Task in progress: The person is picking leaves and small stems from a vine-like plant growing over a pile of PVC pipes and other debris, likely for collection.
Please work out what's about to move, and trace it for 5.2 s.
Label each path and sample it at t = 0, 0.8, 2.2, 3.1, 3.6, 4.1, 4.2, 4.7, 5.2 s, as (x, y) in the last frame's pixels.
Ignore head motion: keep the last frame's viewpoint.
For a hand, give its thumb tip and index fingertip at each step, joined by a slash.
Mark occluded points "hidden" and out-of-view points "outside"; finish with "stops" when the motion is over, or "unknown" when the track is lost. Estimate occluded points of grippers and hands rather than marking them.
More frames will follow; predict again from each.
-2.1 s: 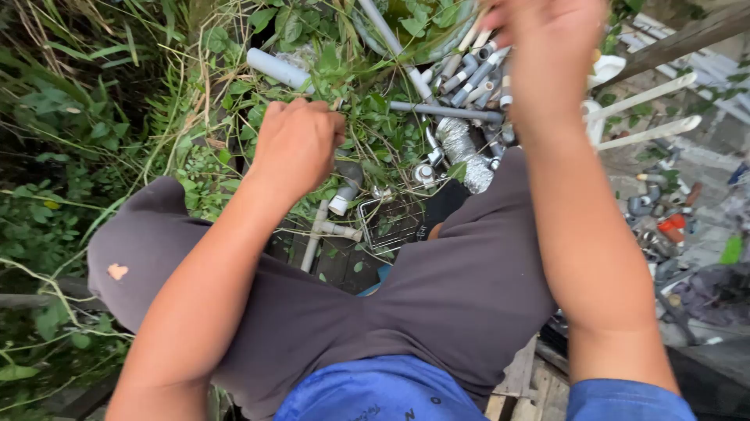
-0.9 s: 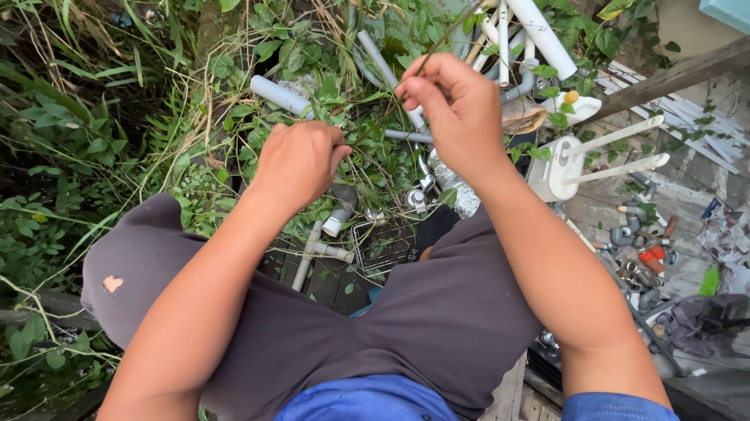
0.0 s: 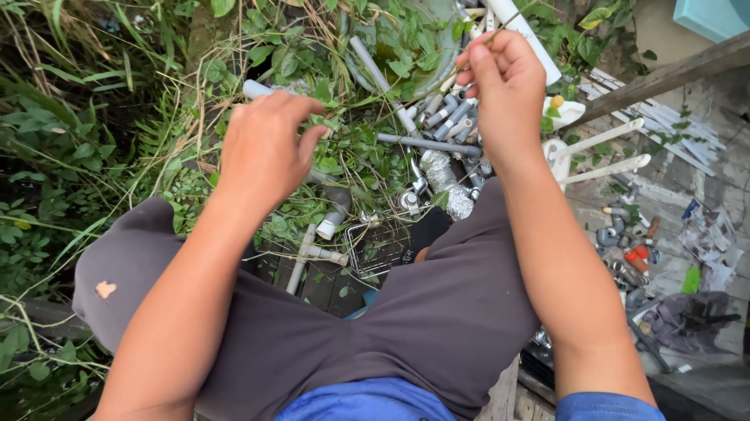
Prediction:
thin vine stem: (439, 84) (467, 69) (415, 85) (399, 119) (390, 137) (371, 125) (371, 121) (402, 116) (404, 124)
left hand: (326, 129)/(322, 111) (288, 143)/(299, 148) (317, 123)/(329, 124) (258, 132)/(280, 132) (355, 135)/(349, 117) (358, 145)/(369, 129) (362, 151)/(371, 132) (342, 141)/(343, 153) (375, 142)/(365, 131)
right hand: (477, 49)/(470, 50) (528, 34)/(517, 33) (492, 47)/(493, 62) (545, 41)/(546, 48) (397, 111)/(404, 85) (374, 126)/(372, 98) (377, 121)/(379, 82) (436, 75)/(449, 60) (417, 107)/(420, 102)

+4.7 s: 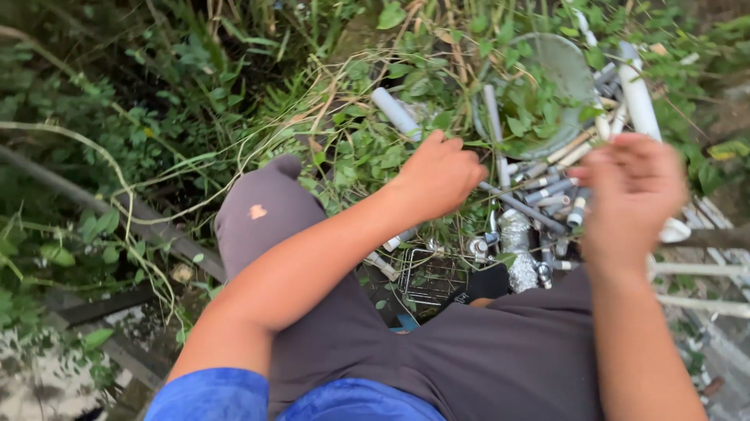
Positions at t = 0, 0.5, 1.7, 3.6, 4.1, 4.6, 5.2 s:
thin vine stem: (539, 173) (537, 181) (538, 165) (504, 119) (479, 135) (556, 169) (536, 174)
left hand: (467, 173)/(462, 183) (505, 187)/(496, 173) (506, 182)/(498, 185) (479, 123)/(480, 130) (428, 100)/(441, 105) (481, 183)/(493, 180) (483, 208)/(497, 200)
right hand: (594, 152)/(616, 143) (557, 171)/(561, 168) (529, 176)/(535, 170) unknown

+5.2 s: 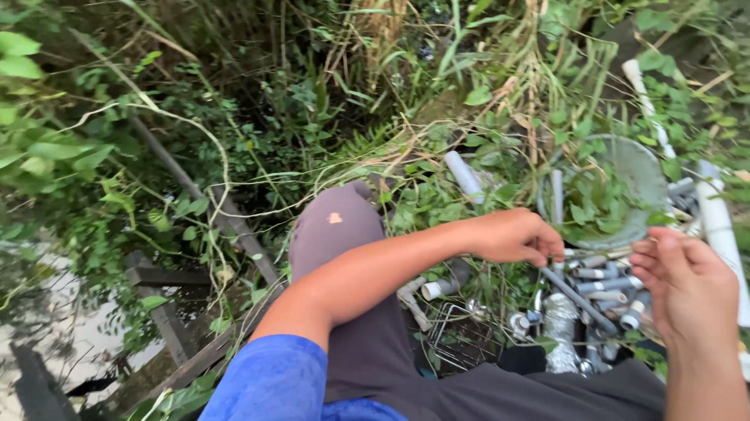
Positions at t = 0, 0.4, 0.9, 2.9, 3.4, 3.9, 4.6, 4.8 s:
thin vine stem: (604, 248) (587, 256) (592, 254) hidden (386, 166) hidden hidden hidden
left hand: (546, 266)/(560, 263) (560, 280)/(563, 280) (561, 268)/(568, 263) unknown
right hand: (662, 235)/(651, 233) (623, 243)/(618, 235) (634, 243)/(641, 237) outside unknown

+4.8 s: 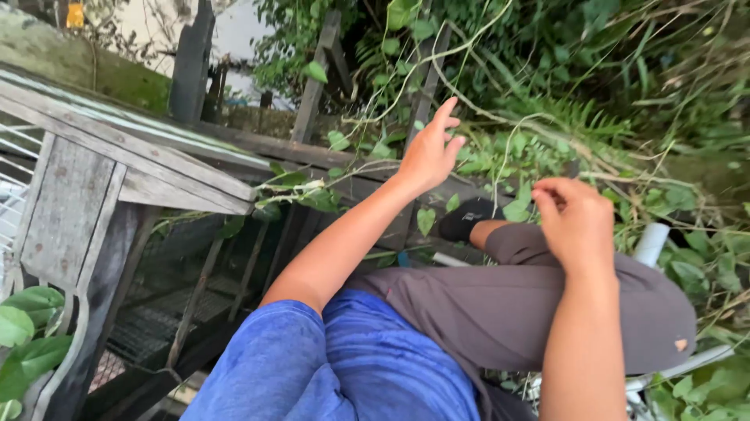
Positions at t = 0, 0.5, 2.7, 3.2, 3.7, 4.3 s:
left hand: (462, 137)/(454, 99) (461, 121)/(450, 83) outside unknown
right hand: (539, 193)/(536, 188) (532, 203)/(532, 197) (532, 190)/(534, 172) (527, 193)/(528, 178) (530, 189)/(531, 172) outside

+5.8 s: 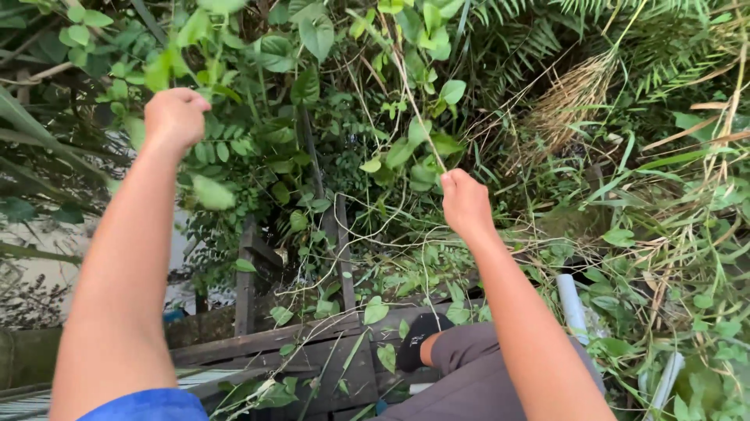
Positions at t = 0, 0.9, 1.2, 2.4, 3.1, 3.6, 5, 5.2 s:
long leafy vine with tan stem: (410, 94) (388, 83) (389, 80) (397, 84) (404, 93) (418, 96) hidden hidden
leafy vine sprig: (187, 64) (259, 42) (263, 39) (247, 15) outside (333, 42) outside outside
left hand: (202, 103)/(209, 104) (269, 80)/(267, 80) (275, 91)/(274, 93) (256, 51)/(254, 48) (254, 22)/outside (318, 77)/(322, 71) outside outside
right hand: (443, 178)/(440, 188) (425, 174)/(419, 162) (426, 169)/(422, 159) (433, 180)/(430, 172) (437, 192)/(434, 187) (445, 197)/(439, 188) outside outside

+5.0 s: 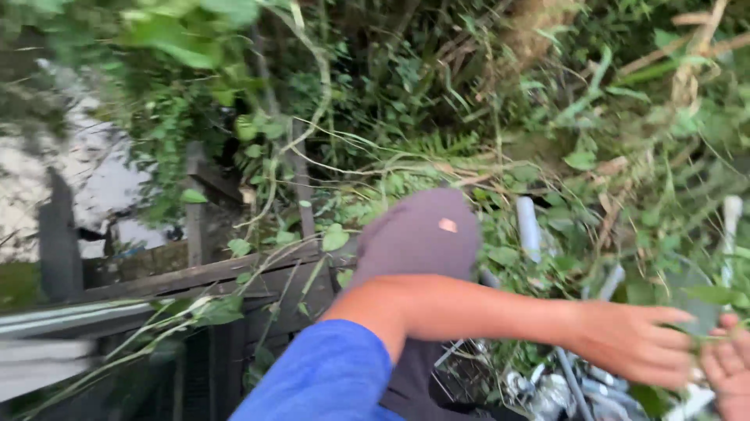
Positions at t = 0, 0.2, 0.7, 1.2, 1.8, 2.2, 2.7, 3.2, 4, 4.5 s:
leafy vine sprig: (709, 310) outside (739, 365) (664, 315) (621, 289) (618, 330) (643, 346) (650, 354) (669, 389) (667, 381)
left hand: (680, 387)/(680, 376) (620, 378)/(601, 384) (610, 318)/(653, 323) (638, 284)/(646, 292) (620, 313)/(620, 314) (596, 357)/(588, 353) outside (738, 294)/(747, 299) (700, 333)/(710, 341) (712, 356)/(716, 359)
right hand: outside (700, 364)/(703, 344) (674, 361)/(680, 357) (615, 350)/(608, 332) (667, 354)/(672, 348) outside (731, 362)/(736, 353) (680, 359)/(688, 342) (729, 364)/(723, 359) (730, 363)/(732, 358)

